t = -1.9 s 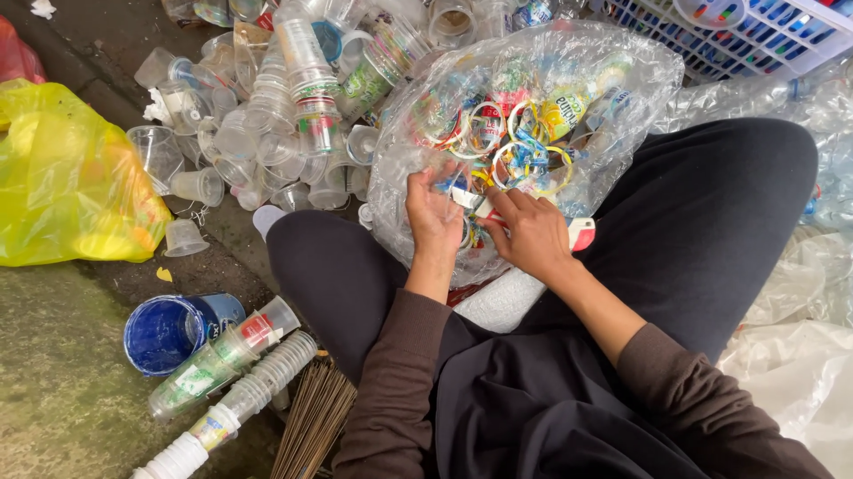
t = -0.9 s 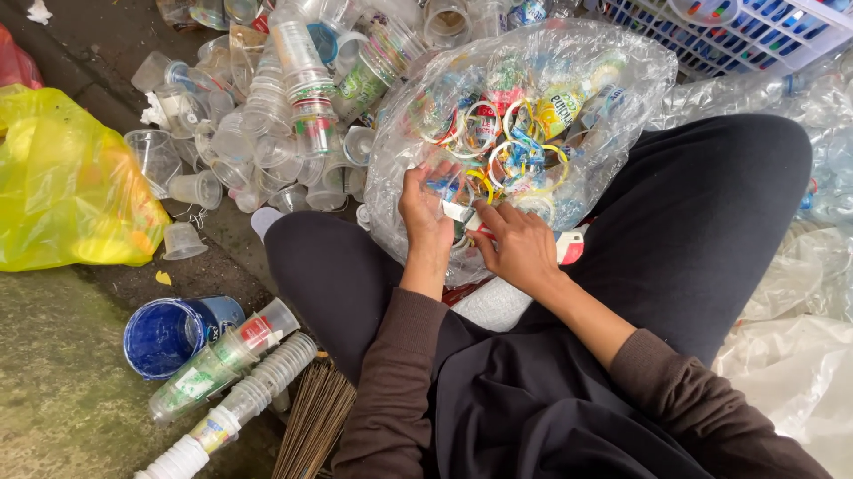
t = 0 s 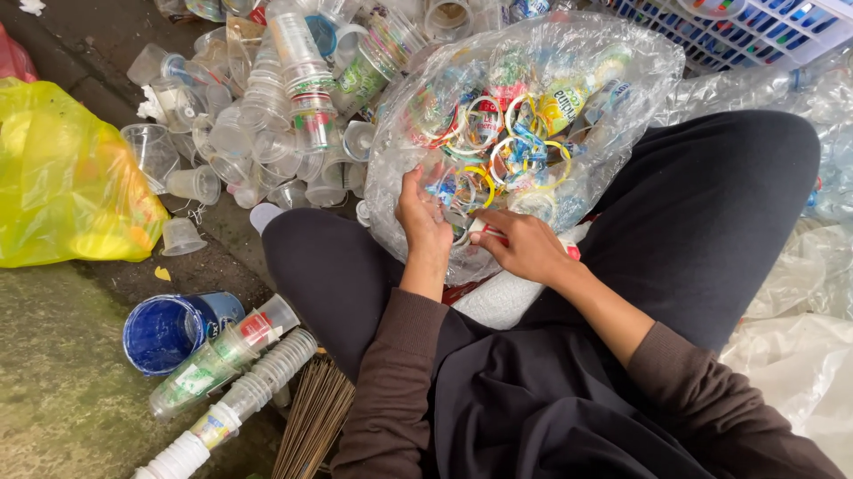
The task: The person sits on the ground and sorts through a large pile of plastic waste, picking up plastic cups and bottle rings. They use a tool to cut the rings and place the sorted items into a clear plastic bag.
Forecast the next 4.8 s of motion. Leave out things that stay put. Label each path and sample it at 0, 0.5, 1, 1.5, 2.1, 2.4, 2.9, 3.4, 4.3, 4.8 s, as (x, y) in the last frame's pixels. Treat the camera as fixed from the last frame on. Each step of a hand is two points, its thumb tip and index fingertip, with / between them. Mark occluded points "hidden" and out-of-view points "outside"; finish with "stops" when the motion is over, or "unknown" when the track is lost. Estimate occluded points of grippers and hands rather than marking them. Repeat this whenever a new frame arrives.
red and white utility knife: (517, 237) (532, 220) (510, 202) (499, 224) (528, 196) (518, 209) (676, 137) (652, 127) (635, 100) (643, 112)
clear plastic cup: (441, 190) (439, 182) (453, 183) (433, 179) (465, 173) (462, 186) (198, 208) hidden hidden hidden
left hand: (414, 167)/(421, 167) (416, 168)/(424, 175) (434, 168)/(438, 173) (411, 168)/(418, 165) (432, 167)/(449, 139) (424, 154)/(431, 153) (210, 210)/(176, 208) (313, 258)/(303, 250) (298, 134)/(300, 128) (347, 162)/(350, 157)
right hand: (478, 236)/(477, 213) (487, 220)/(490, 192) (479, 200)/(488, 197) (470, 227)/(474, 224) (481, 216)/(492, 176) (481, 226)/(486, 196) (669, 89)/(653, 72) (666, 65)/(632, 77) (645, 50)/(618, 58) (648, 66)/(624, 68)

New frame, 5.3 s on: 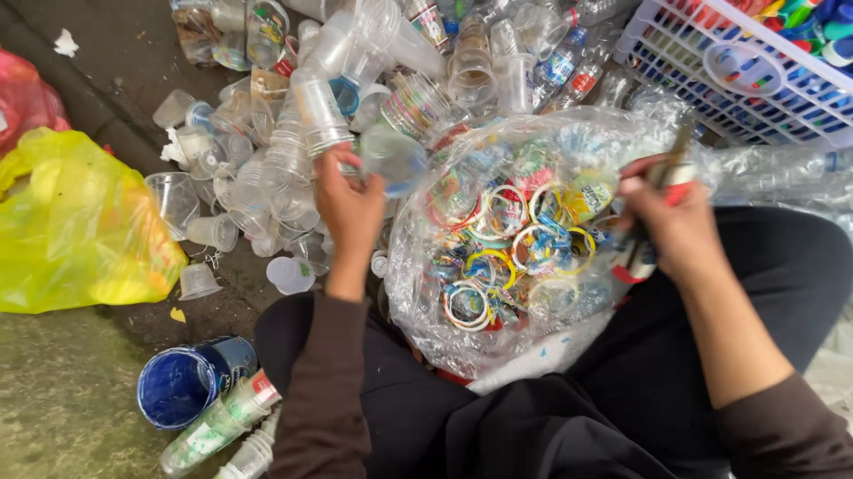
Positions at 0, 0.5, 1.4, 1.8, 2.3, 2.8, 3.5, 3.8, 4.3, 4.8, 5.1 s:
red and white utility knife: (657, 210) (554, 251) (529, 322) (538, 300) (524, 317) (534, 310) (539, 314) (553, 298) (552, 297) (562, 271) (553, 285)
clear plastic cup: (392, 158) (482, 259) (427, 243) (427, 244) (455, 226) (445, 245) (446, 249) (449, 246) (456, 249) (455, 249) (460, 242)
left hand: (374, 182)/(361, 170) (456, 253)/(486, 234) (410, 238)/(422, 209) (408, 235)/(423, 228) (442, 253)/(455, 208) (461, 255)/(458, 208) (455, 247)/(456, 217) (448, 242)/(455, 219) (429, 227)/(447, 222) (428, 222)/(443, 231) (433, 227)/(445, 229)
right hand: (623, 195)/(623, 178) (520, 255)/(523, 231) (488, 311)/(486, 309) (485, 301)/(502, 279) (513, 291)/(502, 312) (500, 295)/(502, 295) (506, 293)/(502, 300) (499, 290)/(514, 276) (497, 291)/(512, 281) (504, 262)/(525, 251) (518, 272)/(518, 275)

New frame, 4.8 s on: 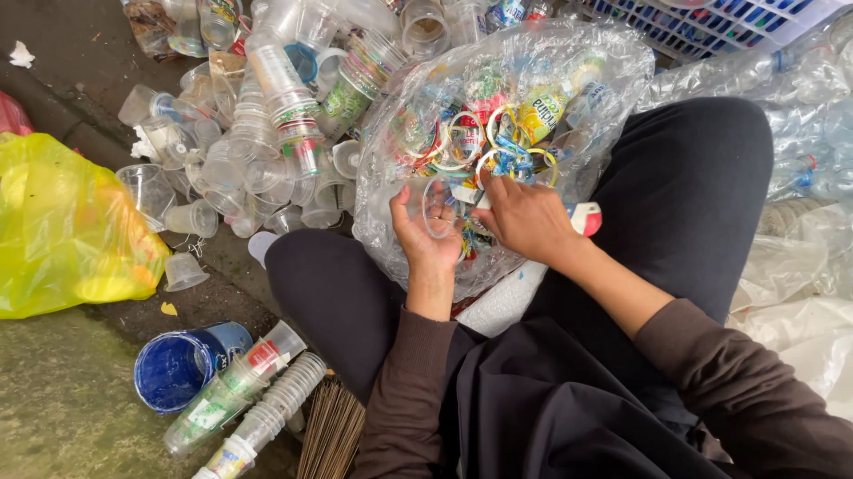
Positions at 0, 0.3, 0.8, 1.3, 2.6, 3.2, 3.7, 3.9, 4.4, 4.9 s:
red and white utility knife: (529, 208) (523, 223) (516, 246) (519, 247) (531, 220) (503, 205) (534, 182) (521, 205) (516, 218) (531, 213)
clear plastic cup: (429, 208) (429, 196) (428, 200) (429, 202) (429, 202) (443, 181) (455, 166) (453, 202) (434, 217) (448, 212)
left hand: (399, 184)/(417, 194) (401, 184)/(414, 187) (407, 191)/(420, 182) (410, 186)/(419, 188) (397, 185)/(415, 200) (411, 176)/(432, 185) (443, 190)/(410, 166) (498, 227)/(431, 168) (470, 242)/(443, 194) (476, 228)/(432, 180)
right hand: (473, 207)/(493, 196) (487, 214)/(491, 221) (475, 239)/(485, 234) (474, 236)/(486, 236) (469, 225)/(455, 191) (482, 191)/(469, 168) (509, 176)/(492, 145) (502, 191)/(476, 169) (492, 215)/(468, 197) (491, 194)/(490, 192)

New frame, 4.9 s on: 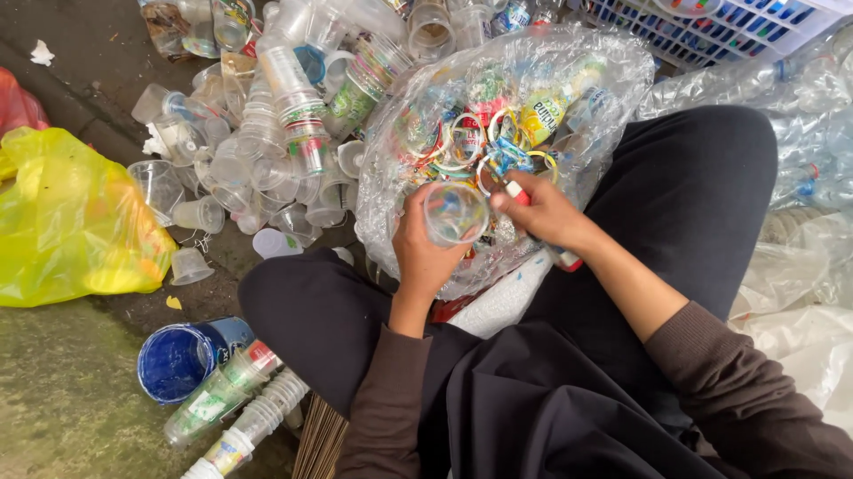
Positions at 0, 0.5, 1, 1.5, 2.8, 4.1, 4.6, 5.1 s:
red and white utility knife: (536, 218) (529, 212) (547, 218) (539, 215) (528, 213) (520, 210) (531, 197) (518, 208)
clear plastic cup: (452, 216) (488, 238) (462, 243) (445, 264) (453, 214) (459, 208) (476, 212) (450, 202)
left hand: (480, 232)/(436, 183) (507, 279)/(492, 215) (484, 280)/(472, 221) (457, 295)/(476, 259) (485, 238)/(449, 179) (458, 205)/(465, 212) (464, 211)/(477, 221) (463, 210)/(472, 215)
right hand: (496, 199)/(495, 197) (492, 213)/(495, 203) (500, 232)/(508, 217) (491, 249)/(507, 221) (503, 204)/(499, 202) (484, 221)/(489, 194) (499, 200)/(507, 176) (482, 218)/(489, 194)

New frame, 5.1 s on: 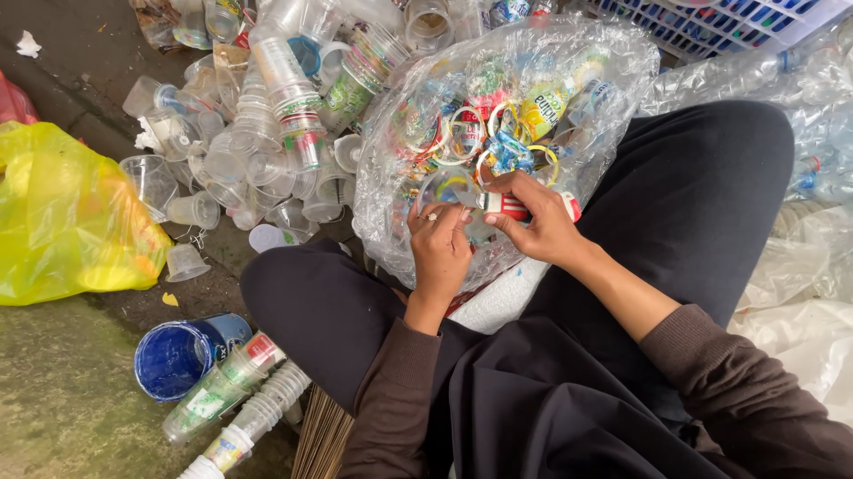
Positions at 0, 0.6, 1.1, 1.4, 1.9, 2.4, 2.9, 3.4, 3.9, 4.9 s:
clear plastic cup: (450, 200) (460, 196) (445, 199) (454, 200) (478, 213) (460, 201) (486, 223) (479, 225) (467, 216) (478, 216)
left hand: (465, 207)/(473, 212) (471, 214)/(472, 204) (465, 214)/(468, 215) (473, 214)/(474, 214) (461, 213)/(462, 208) (460, 211)/(465, 220) (447, 214)/(456, 215) (455, 212)/(468, 211) (462, 219)/(467, 207) (456, 213)/(463, 212)
right hand: (483, 215)/(490, 191) (492, 221)/(495, 192) (483, 216)/(488, 193) (483, 213)/(489, 190) (499, 211)/(501, 190) (484, 220)/(491, 193) (509, 195)/(500, 188) (490, 220)/(493, 198) (489, 225)/(475, 188) (495, 219)/(502, 195)

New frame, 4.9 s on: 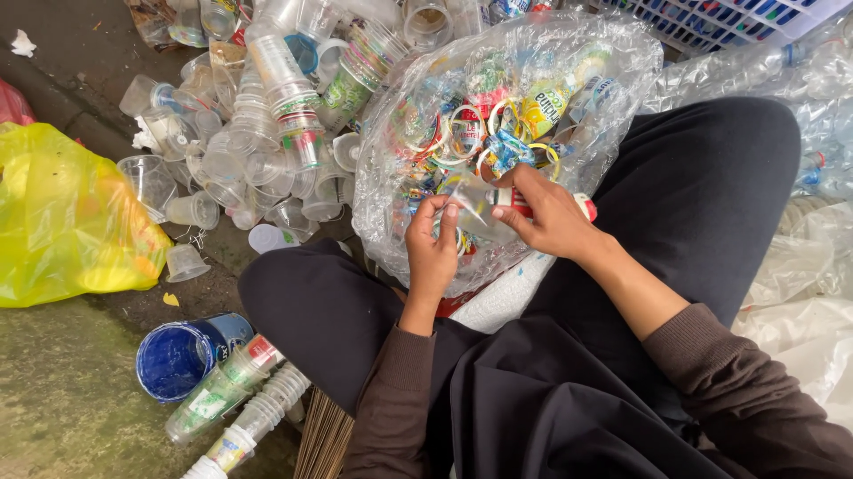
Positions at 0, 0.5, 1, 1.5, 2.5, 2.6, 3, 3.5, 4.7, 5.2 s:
clear plastic cup: (477, 212) (460, 206) (453, 200) (451, 198) (446, 203) (446, 205) (454, 203) stops
left hand: (455, 208)/(462, 207) (460, 207)/(466, 206) (465, 210)/(465, 206) (469, 213)/(473, 214) (458, 215)/(457, 225) (459, 213)/(461, 222) (467, 212)/(468, 208) (476, 224)/(474, 233) (462, 213)/(464, 213) (472, 208)/(464, 209)
right hand: (494, 214)/(501, 190) (489, 219)/(496, 196) (483, 220)/(488, 198) (477, 217)/(485, 193) (482, 225)/(486, 200) (480, 222)/(485, 199) stops

